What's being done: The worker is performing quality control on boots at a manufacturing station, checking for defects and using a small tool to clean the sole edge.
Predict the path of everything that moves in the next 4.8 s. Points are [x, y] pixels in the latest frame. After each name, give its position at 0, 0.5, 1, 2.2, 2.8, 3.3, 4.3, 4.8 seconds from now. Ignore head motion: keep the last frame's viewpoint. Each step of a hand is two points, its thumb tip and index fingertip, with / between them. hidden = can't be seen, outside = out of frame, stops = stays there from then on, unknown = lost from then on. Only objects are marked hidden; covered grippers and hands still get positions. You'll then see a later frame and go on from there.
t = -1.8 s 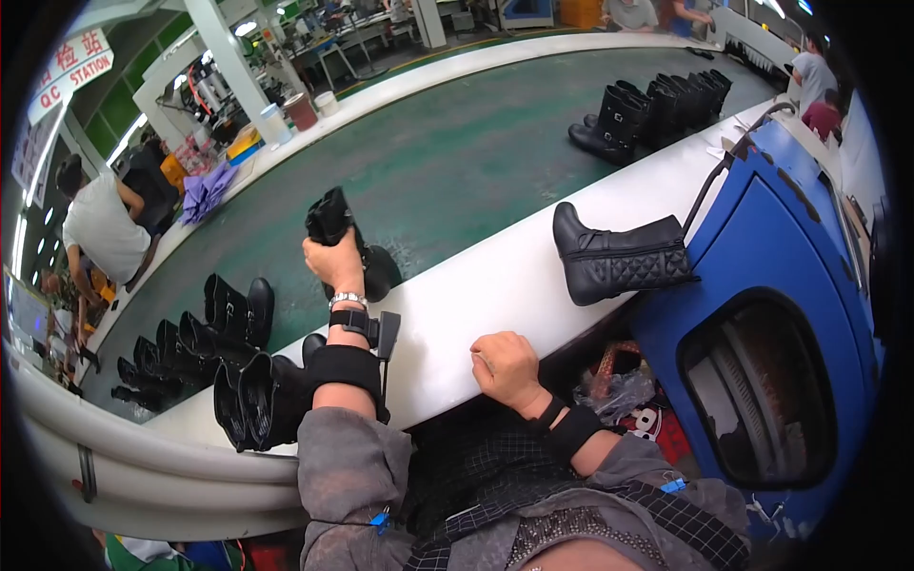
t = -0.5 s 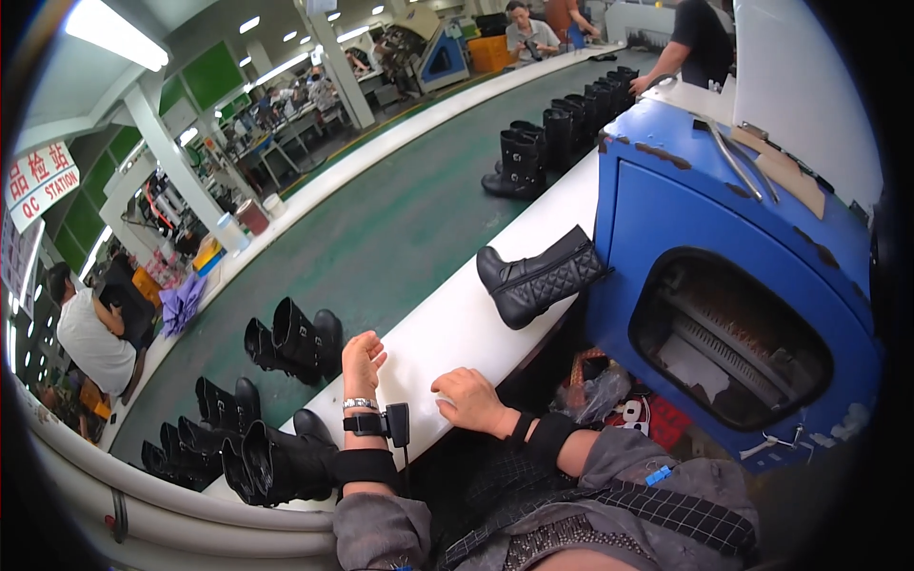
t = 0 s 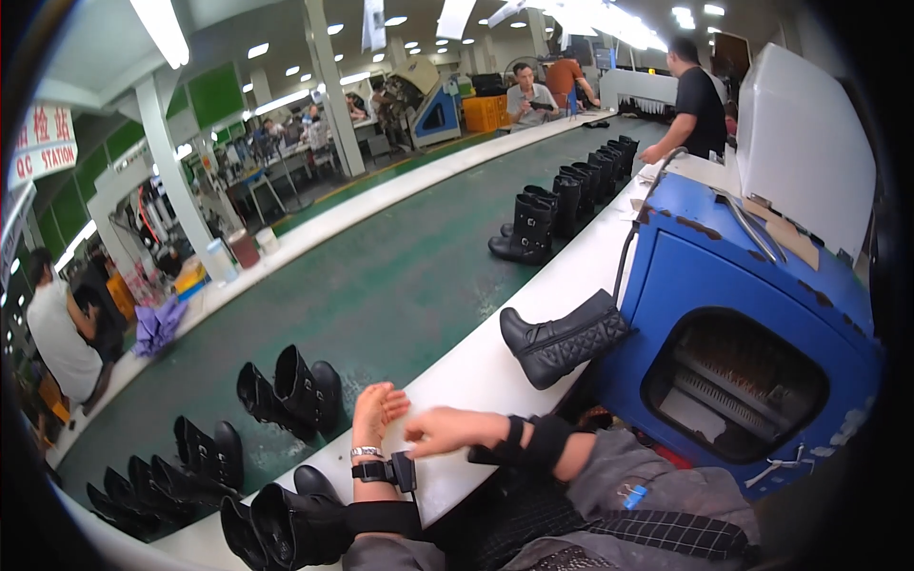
right hand: [414, 455]/[411, 442] [380, 385]/[379, 386] stops

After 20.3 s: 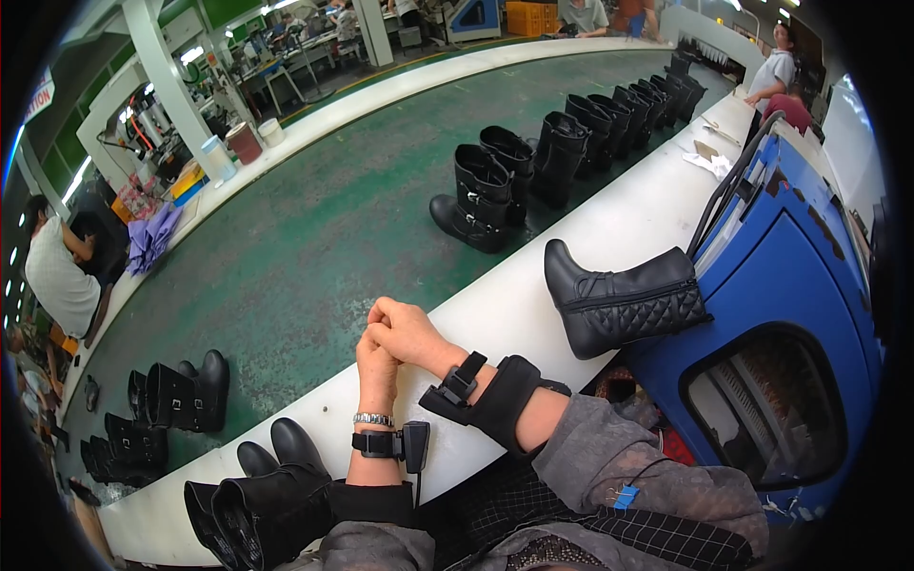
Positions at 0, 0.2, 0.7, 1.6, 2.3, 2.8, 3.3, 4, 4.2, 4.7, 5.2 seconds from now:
black boot with two buckles: [478, 201] [478, 201] [478, 201] [478, 201] [478, 201] [478, 201] [478, 201] [447, 214] [446, 219] [409, 242] [430, 221]

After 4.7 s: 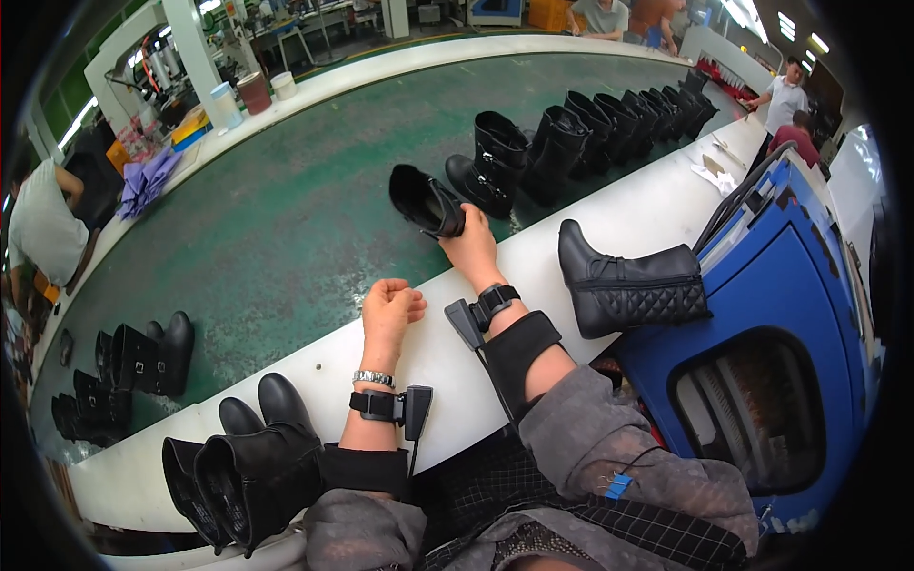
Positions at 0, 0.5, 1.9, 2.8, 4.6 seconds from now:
black boot with two buckles: [428, 203] [450, 186] [436, 190] [436, 190] [440, 199]
right hand: [443, 233]/[466, 204] [450, 217]/[470, 213] [419, 246]/[426, 233] [414, 259]/[417, 252] [455, 225]/[472, 209]

